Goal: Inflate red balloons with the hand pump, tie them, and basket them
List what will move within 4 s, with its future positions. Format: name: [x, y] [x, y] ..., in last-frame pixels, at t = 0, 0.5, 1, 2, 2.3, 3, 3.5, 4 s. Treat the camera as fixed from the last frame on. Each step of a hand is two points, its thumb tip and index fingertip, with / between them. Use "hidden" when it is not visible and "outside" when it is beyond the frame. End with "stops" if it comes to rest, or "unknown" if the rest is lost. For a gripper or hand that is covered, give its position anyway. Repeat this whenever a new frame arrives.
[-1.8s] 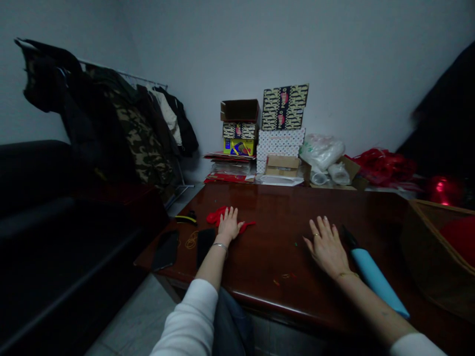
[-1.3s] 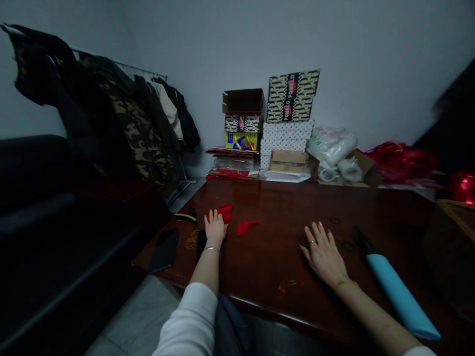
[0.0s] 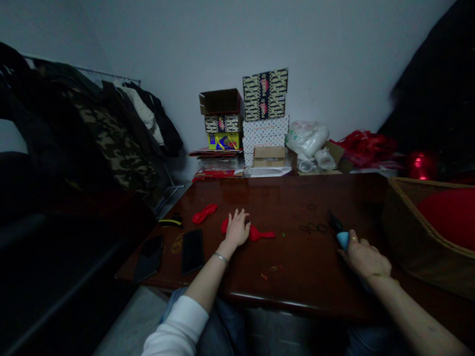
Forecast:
light blue hand pump: [349, 247] [332, 250] [327, 254] [317, 253] [314, 247] [285, 254] [275, 259] [267, 261]
red balloon: [256, 233] [267, 235] [265, 237] [266, 233] [265, 223] [251, 217] [246, 218] [239, 217]
left hand: [249, 223]/[249, 217] [274, 239]/[273, 230] [273, 238]/[274, 233] [275, 241]/[277, 225] [259, 218]/[257, 217] [256, 217]/[265, 220] [252, 214]/[259, 219] [247, 210]/[252, 218]
right hand: [342, 245]/[352, 233] [332, 255]/[318, 235] [329, 260]/[311, 238] [313, 259]/[302, 236] [312, 252]/[305, 229] [284, 260]/[284, 237] [275, 263]/[278, 239] [275, 270]/[274, 242]

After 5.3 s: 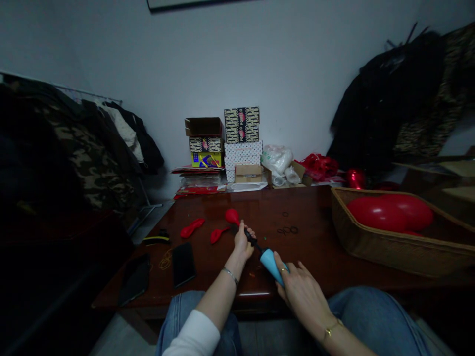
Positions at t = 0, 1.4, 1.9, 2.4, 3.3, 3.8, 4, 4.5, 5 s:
light blue hand pump: [272, 265] [264, 260] [260, 259] [274, 273] [261, 260] [273, 271] [266, 261] [259, 257] [275, 276]
red balloon: [232, 216] [229, 219] [229, 216] [226, 218] [228, 215] [223, 217] [229, 217] [224, 217] [223, 218]
left hand: [243, 220]/[246, 227] [241, 223]/[243, 230] [239, 222]/[240, 228] [236, 221]/[237, 228] [237, 220]/[240, 227] [234, 219]/[237, 227] [240, 221]/[243, 229] [236, 220]/[239, 228] [233, 220]/[236, 227]
right hand: [283, 279]/[274, 255] [276, 273]/[268, 250] [272, 272]/[264, 249] [288, 289]/[277, 262] [271, 273]/[265, 249] [284, 286]/[275, 261] [277, 274]/[270, 252] [269, 270]/[263, 247] [289, 294]/[279, 268]

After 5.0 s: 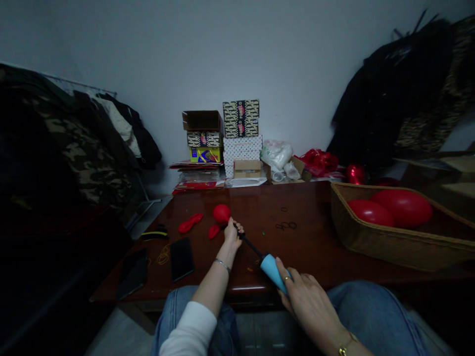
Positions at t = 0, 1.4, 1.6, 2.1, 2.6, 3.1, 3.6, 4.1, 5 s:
light blue hand pump: [273, 271] [278, 263] [270, 255] [269, 255] [280, 264] [264, 249] [284, 271] [271, 255] [264, 246]
red balloon: [221, 214] [229, 204] [234, 207] [232, 207] [225, 206] [231, 210] [219, 208] [227, 209] [227, 211]
left hand: [231, 216]/[234, 223] [241, 208]/[244, 214] [244, 211]/[248, 218] [243, 211]/[246, 218] [237, 209]/[240, 216] [245, 215]/[249, 222] [234, 212]/[237, 218] [240, 214]/[243, 220] [240, 212]/[245, 219]
right hand: [286, 288]/[277, 263] [291, 279]/[282, 253] [282, 269]/[274, 245] [281, 269]/[273, 246] [295, 281]/[284, 256] [277, 261]/[267, 240] [300, 289]/[287, 262] [283, 268]/[275, 245] [271, 259]/[268, 238]

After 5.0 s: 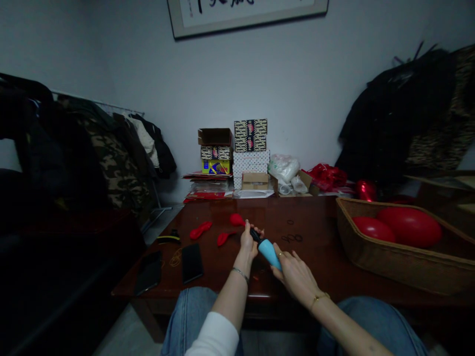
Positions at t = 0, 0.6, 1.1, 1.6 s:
light blue hand pump: [269, 253] [286, 274] [277, 258] [276, 261]
right hand: [276, 265]/[273, 246] [298, 292]/[290, 265] [285, 270]/[278, 250] [286, 273]/[280, 252]

